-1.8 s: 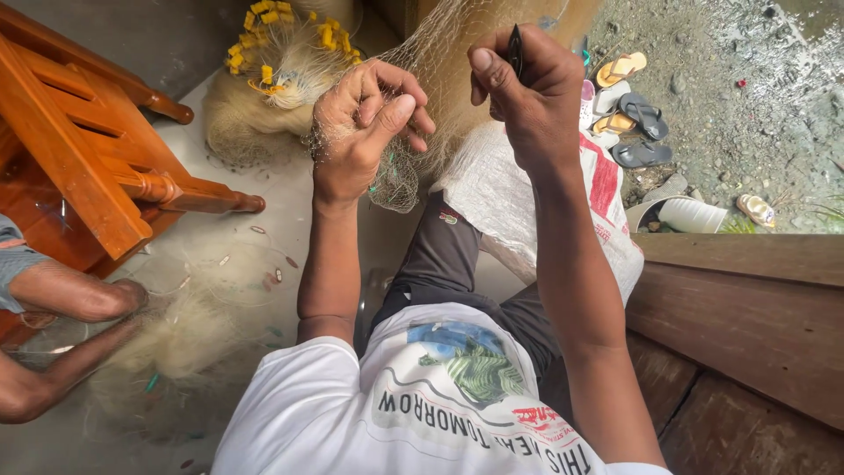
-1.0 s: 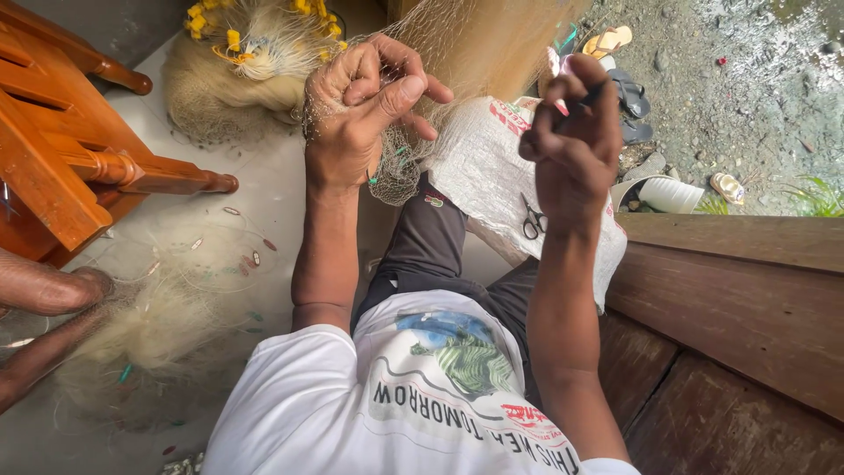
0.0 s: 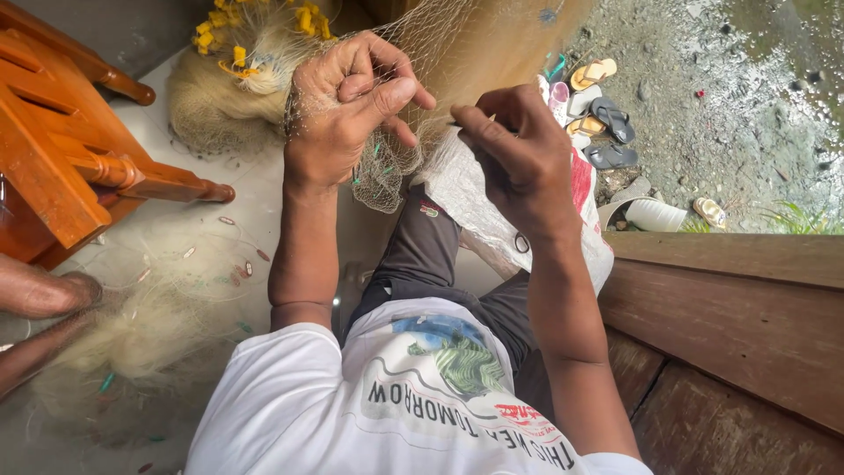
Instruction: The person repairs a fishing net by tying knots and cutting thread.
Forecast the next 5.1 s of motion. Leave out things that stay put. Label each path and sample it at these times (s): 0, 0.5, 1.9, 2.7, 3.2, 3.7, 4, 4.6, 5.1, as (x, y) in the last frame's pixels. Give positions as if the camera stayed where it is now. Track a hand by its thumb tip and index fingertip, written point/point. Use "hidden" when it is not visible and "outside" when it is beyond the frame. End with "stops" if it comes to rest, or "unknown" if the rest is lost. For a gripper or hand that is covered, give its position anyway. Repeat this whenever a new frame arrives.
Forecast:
black netting needle: (477, 125) (461, 100) hidden (470, 102) (484, 83) (533, 92) (561, 58) (658, 26) (534, 90)
fine nylon fishing net: (385, 111) (385, 111) (405, 109) (392, 102) (392, 105) (388, 107) (383, 104) (375, 103) (363, 98)
left hand: (409, 81)/(353, 106) (414, 82)/(358, 107) (449, 94)/(416, 104) (444, 92)/(390, 105) (450, 95)/(397, 111) (434, 93)/(385, 109) (434, 93)/(381, 107) (424, 90)/(374, 102) (415, 84)/(362, 98)
right hand: (468, 123)/(456, 101) (460, 101)/(464, 91) outside/(571, 31) (487, 83)/(478, 97) (490, 100)/(490, 45) (555, 69)/(520, 65) (572, 71)/(537, 31) (680, 17)/(642, 22) (493, 96)/(500, 104)

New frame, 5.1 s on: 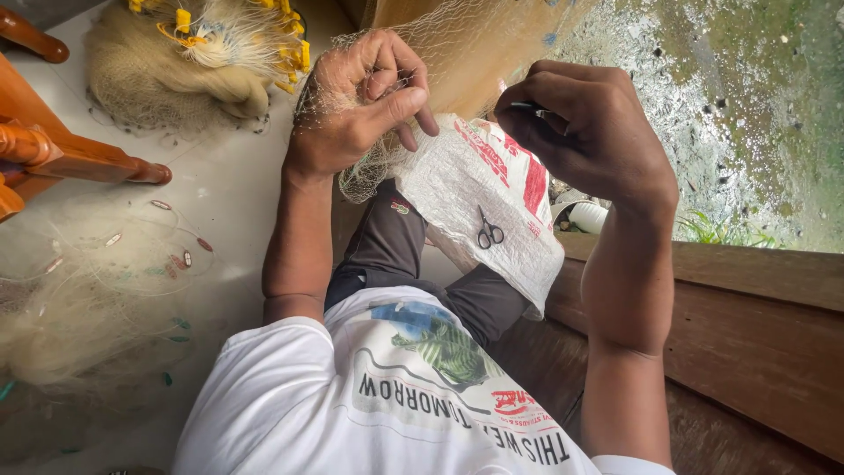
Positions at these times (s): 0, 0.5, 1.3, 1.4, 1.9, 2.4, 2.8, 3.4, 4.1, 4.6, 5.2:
black netting needle: (538, 112) (550, 49) (566, 46) (567, 44) (570, 54) (572, 74) (574, 91) (564, 144) (525, 188) (464, 185) (493, 215)
fine nylon fishing net: (369, 100) (363, 97) (359, 102) (355, 103) (359, 108) (360, 117) (368, 129) (419, 133) (449, 116) (436, 107) (420, 102)
left hand: (424, 92)/(369, 101) (418, 92)/(367, 99) (421, 103)/(371, 104) (420, 106)/(372, 105) (428, 114)/(376, 110) (424, 131)/(376, 123) (429, 141)/(385, 129) (457, 136)/(464, 139) (494, 115)/(489, 134) (492, 134)/(472, 147) (465, 106)/(455, 121)
right hand: (499, 113)/(503, 120) (510, 48)/(508, 63) (534, 42)/(536, 70) (536, 48)/(532, 68) (544, 63)/(532, 74) (547, 79)/(527, 85) (539, 93)/(533, 104) (536, 142)/(531, 152) (506, 174)/(494, 170) (448, 154)/(444, 134) (510, 226)/(491, 187)

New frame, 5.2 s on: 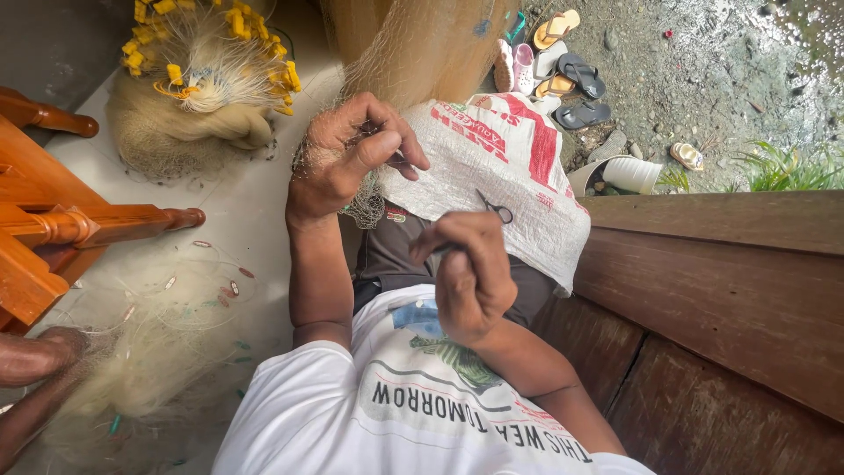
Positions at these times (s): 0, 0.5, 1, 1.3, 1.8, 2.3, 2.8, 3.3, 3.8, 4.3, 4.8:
black netting needle: (446, 249) (500, 198) (459, 131) (528, 125) (496, 175) (506, 168) (508, 150) (507, 150) (511, 145) (501, 155) (472, 163)
fine nylon fishing net: (351, 142) (361, 145) (333, 165) (300, 144) (305, 172) (318, 185) (315, 174) (315, 179) (328, 177) (327, 174) (348, 192)
left hand: (397, 136)/(397, 149) (375, 106)/(408, 114) (317, 146)/(382, 132) (256, 173)/(237, 85) (292, 217)/(252, 159) (334, 235)/(279, 179) (307, 246)/(248, 182) (316, 256)/(247, 190) (322, 256)/(259, 186) (315, 255)/(256, 184) (315, 221)/(313, 163)
right hand: (467, 257)/(438, 219) (487, 196)/(482, 180) (422, 133)/(430, 134) (493, 128)/(498, 132) (468, 174)/(472, 174) (483, 161)/(484, 165) (480, 150)/(482, 149) (478, 149)/(480, 148) (482, 144)/(484, 143) (470, 156)/(470, 155) (440, 182)/(438, 178)

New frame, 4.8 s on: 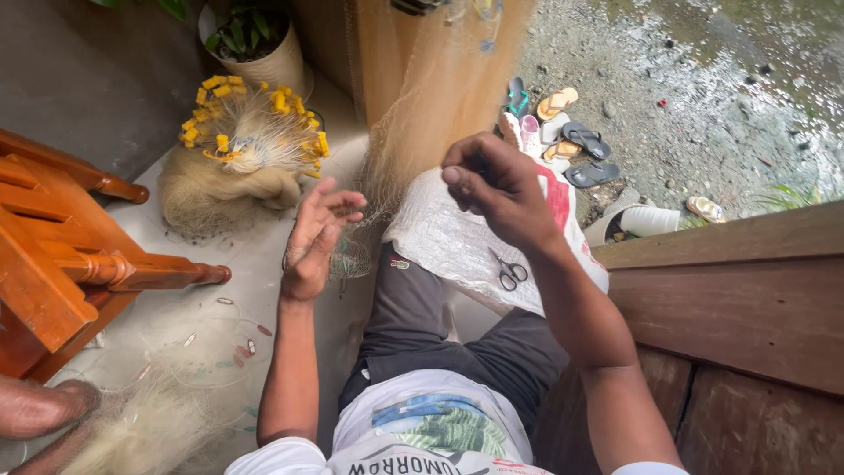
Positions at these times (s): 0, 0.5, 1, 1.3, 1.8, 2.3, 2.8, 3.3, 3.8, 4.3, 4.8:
black netting needle: (474, 147) (432, 138) (431, 128) (446, 133) (454, 135) (421, 95) (415, 109) (452, 128) (463, 133) (470, 139) (500, 166)
fine nylon fishing net: (363, 205) (393, 214) (382, 191) (391, 109) (400, 130) (332, 103) (313, 114) (352, 147) (348, 145) (345, 148) (340, 143)
left hand: (331, 229)/(332, 179) (374, 190)/(409, 247) (347, 176)/(384, 197) (318, 160)/(369, 115) (344, 133)/(436, 90) (256, 32)/(271, 50) (322, 79)/(282, 67) (384, 128)/(389, 119) (401, 133)/(400, 129) (391, 135)/(401, 145) (406, 142)/(415, 151)
right hand: (446, 172)/(445, 171) (394, 155)/(390, 148) (396, 154)/(384, 150) (410, 159)/(402, 154) (417, 160)/(408, 153) (379, 103)/(383, 109) (375, 118)/(380, 125) (421, 129)/(422, 130) (431, 134)/(432, 137) (437, 140)/(437, 142) (468, 158)/(468, 158)

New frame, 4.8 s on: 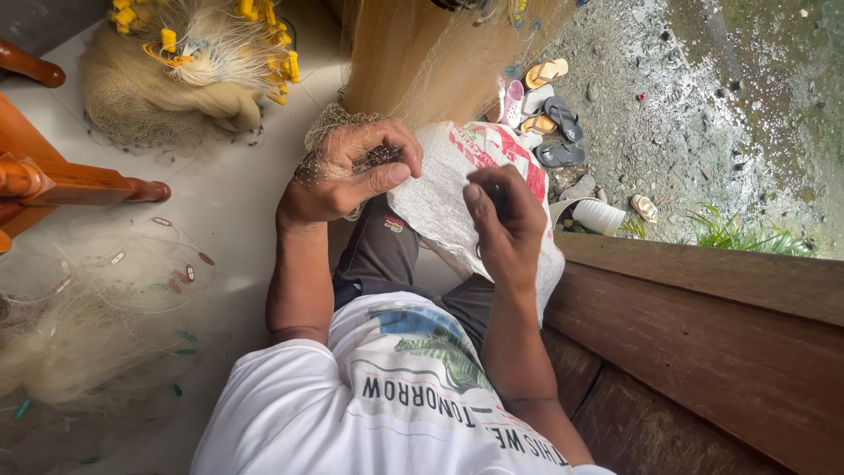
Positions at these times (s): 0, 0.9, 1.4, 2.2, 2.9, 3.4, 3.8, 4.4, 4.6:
black netting needle: (500, 199) (230, 306) (320, 254) (434, 188) (414, 176) (417, 173) (420, 171) (425, 181) (416, 182)
fine nylon fishing net: (340, 152) (382, 148) (360, 153) (336, 159) (340, 161) (327, 160) stops
left hand: (414, 168)/(420, 174) (429, 162)/(415, 169) (400, 146)/(400, 169) (387, 148)/(394, 165) (399, 149)/(404, 162) (373, 149)/(381, 163) (368, 151)/(380, 163) (376, 153)/(390, 168) (390, 162)/(403, 175)
right hand: (470, 184)/(468, 181) (208, 338)/(179, 255) (440, 225)/(435, 194) (436, 186)/(434, 185) (408, 174)/(410, 156) (457, 206)/(454, 188) (426, 174)/(424, 160) (429, 184)/(436, 171) (435, 189)/(445, 175)

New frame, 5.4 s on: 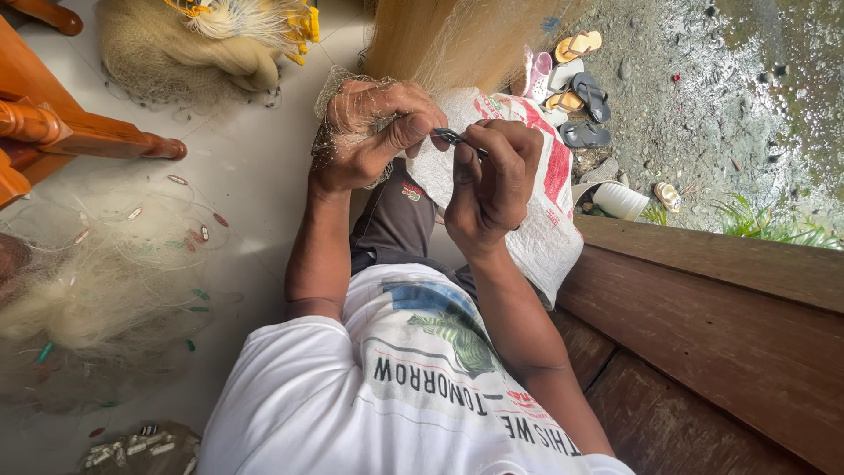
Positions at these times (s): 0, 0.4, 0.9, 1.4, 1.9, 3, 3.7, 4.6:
black netting needle: (459, 140) (442, 128) (498, 213) (461, 161) (468, 194) (534, 176) (552, 184) (512, 158)
fine nylon fishing net: (356, 121) (360, 120) (350, 112) (340, 109) (340, 107) (347, 111) (360, 108) (397, 102)
left hand: (429, 120)/(439, 129) (428, 128)/(447, 123) (414, 108)/(416, 119) (402, 106)/(399, 114) (396, 104)/(397, 112) (428, 126)/(398, 120) (443, 126)/(414, 120) (463, 116)/(450, 112)
right hand: (468, 149)/(475, 133) (444, 137)/(447, 105) (512, 230)/(511, 212) (438, 163)/(439, 152) (443, 189)/(440, 184) (504, 185)/(500, 186) (521, 190)/(516, 193) (527, 144)/(525, 134)

